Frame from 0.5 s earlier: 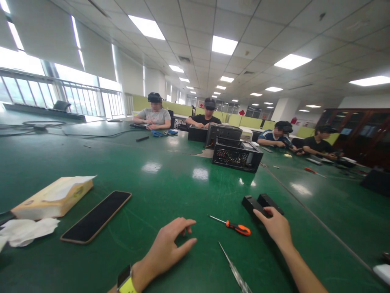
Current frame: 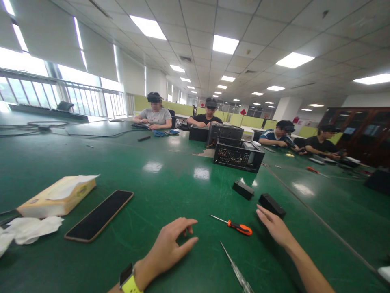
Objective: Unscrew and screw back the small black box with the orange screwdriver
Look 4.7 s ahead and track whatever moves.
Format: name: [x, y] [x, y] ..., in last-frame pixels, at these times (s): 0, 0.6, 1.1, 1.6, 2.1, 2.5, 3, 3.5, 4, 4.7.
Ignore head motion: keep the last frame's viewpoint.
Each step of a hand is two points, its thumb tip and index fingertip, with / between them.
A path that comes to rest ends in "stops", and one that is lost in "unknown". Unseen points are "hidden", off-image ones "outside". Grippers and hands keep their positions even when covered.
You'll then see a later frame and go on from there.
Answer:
small black box: [272, 205] [255, 206] [212, 246] stops
orange and black screwdriver: [236, 226] [236, 226] [236, 226] [237, 226] [251, 221] [250, 222] [250, 223] [234, 216] [235, 214] [239, 222]
left hand: [195, 239]/[199, 226] [194, 238]/[198, 225] [200, 257]/[202, 238] [199, 253]/[202, 239] stops
right hand: [259, 211]/[256, 208] [256, 211]/[259, 206] [232, 269]/[230, 246] [243, 235]/[244, 234] [259, 215]/[255, 215] [258, 216]/[254, 216] [261, 219]/[257, 216] [235, 213]/[231, 209] [241, 211]/[231, 204] [236, 218]/[231, 208]

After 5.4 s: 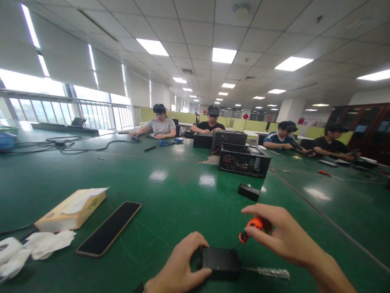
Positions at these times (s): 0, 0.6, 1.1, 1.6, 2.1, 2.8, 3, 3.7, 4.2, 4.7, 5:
orange and black screwdriver: [248, 233] [247, 229] [245, 226] [250, 234] [249, 229] [241, 237] [239, 238] [239, 239] [240, 242] [240, 215] [241, 238]
right hand: [249, 229]/[242, 217] [249, 226]/[242, 217] [250, 226]/[241, 211] [246, 233]/[241, 220] [246, 222]/[249, 221] [238, 231]/[241, 230] [238, 231]/[240, 230] [246, 238]/[234, 227] [246, 240]/[235, 230] [249, 213]/[247, 212] [249, 242]/[248, 241]

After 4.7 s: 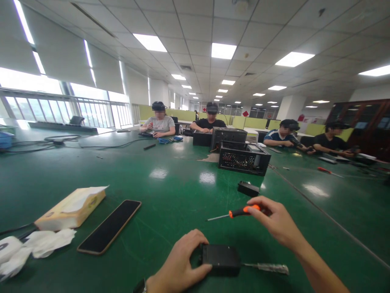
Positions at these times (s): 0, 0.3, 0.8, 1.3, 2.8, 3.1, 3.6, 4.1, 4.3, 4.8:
small black box: [220, 259] [219, 260] [222, 258] [222, 256] [222, 256] [221, 259] [222, 263] [259, 221] [279, 217] [272, 206]
orange and black screwdriver: [240, 212] [241, 235] stops
clear tester screwdriver: [266, 267] [266, 267] [263, 267] [262, 272] [255, 259] [253, 261] [257, 263] [260, 265] stops
left hand: [209, 267]/[210, 250] [208, 270]/[211, 251] [217, 268]/[216, 251] [218, 264]/[217, 249] [214, 265]/[214, 247] [214, 268]/[216, 251] [214, 275]/[219, 255] [205, 244]/[205, 234] [205, 245]/[205, 237] [208, 249]/[208, 240]
right hand: [248, 211]/[247, 210] [249, 239]/[247, 238] [271, 278]/[265, 267] [266, 281]/[268, 280] [255, 264]/[259, 270] [255, 261]/[256, 262] [234, 288]/[226, 252] [265, 228]/[264, 219] [281, 219]/[285, 216] [264, 202]/[268, 194]

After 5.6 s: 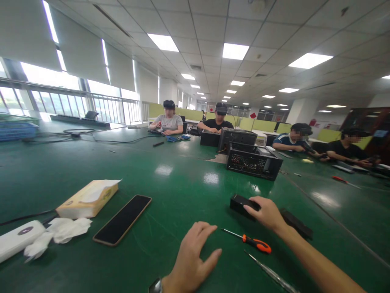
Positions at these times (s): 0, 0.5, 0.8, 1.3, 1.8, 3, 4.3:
small black box: [245, 206] [223, 263] [226, 266] stops
orange and black screwdriver: [252, 242] [252, 242] [252, 242] [267, 238] [275, 249] [273, 251] [261, 233]
left hand: [217, 251]/[218, 229] [225, 278]/[223, 253] [221, 273]/[222, 255] [224, 276]/[221, 254] stops
right hand: [245, 206]/[246, 203] [238, 272]/[236, 254] [258, 248]/[257, 238] [273, 234]/[268, 236] [278, 239]/[276, 245] [280, 246]/[278, 247] [263, 226]/[266, 232]

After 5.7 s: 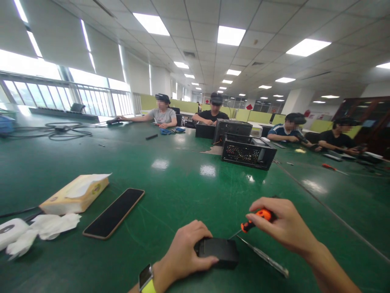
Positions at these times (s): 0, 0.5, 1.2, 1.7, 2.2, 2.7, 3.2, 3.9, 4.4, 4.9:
orange and black screwdriver: [252, 223] [247, 219] [239, 226] [244, 240] [246, 236] [243, 210] stops
clear tester screwdriver: [264, 256] [264, 256] [264, 256] [264, 256] [264, 256] [264, 256] [258, 252] [257, 261] [250, 257] [257, 253]
left hand: [218, 262]/[214, 243] [220, 263]/[214, 243] [224, 273]/[214, 243] [223, 268]/[214, 242] [222, 266]/[214, 243] [220, 264]/[214, 242] [218, 260]/[215, 243] stops
right hand: [248, 215]/[252, 218] [249, 214]/[245, 204] [243, 216]/[241, 210] [246, 236]/[241, 225] [248, 226]/[245, 222] [248, 209]/[248, 208] [262, 263]/[263, 258] [254, 265]/[255, 269] [244, 261]/[244, 262] [257, 254]/[261, 259]

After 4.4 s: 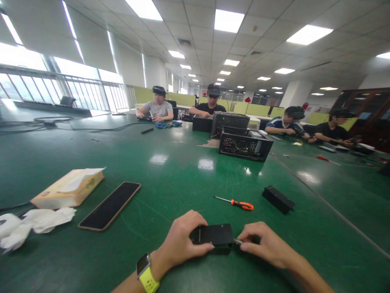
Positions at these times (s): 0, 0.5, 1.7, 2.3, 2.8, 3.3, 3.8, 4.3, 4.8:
small black box: [214, 237] [212, 237] [257, 196] [258, 198] [247, 179] stops
small black box: [278, 199] [278, 199] [278, 199] [278, 199] [279, 199] [215, 237] [217, 236] [216, 238] [215, 239]
orange and black screwdriver: [238, 203] [238, 203] [238, 203] [238, 203] [238, 203] [238, 203] [238, 203] [243, 201] [256, 223]
clear tester screwdriver: [243, 243] [250, 239] [248, 241] [248, 241] [248, 241] [252, 238] [256, 235] [262, 242] [262, 242]
left hand: [213, 245]/[208, 231] [212, 246]/[209, 228] [202, 220]/[201, 212] [202, 222]/[203, 214] [201, 223]/[203, 216] [213, 250]/[213, 222] [210, 241]/[211, 227] stops
right hand: [237, 247]/[238, 248] [250, 240]/[254, 245] [258, 199]/[265, 198] [261, 203]/[261, 211] [278, 201]/[286, 198] [224, 251]/[220, 229] [256, 237]/[258, 238] [253, 203]/[250, 204] [262, 213]/[265, 223]

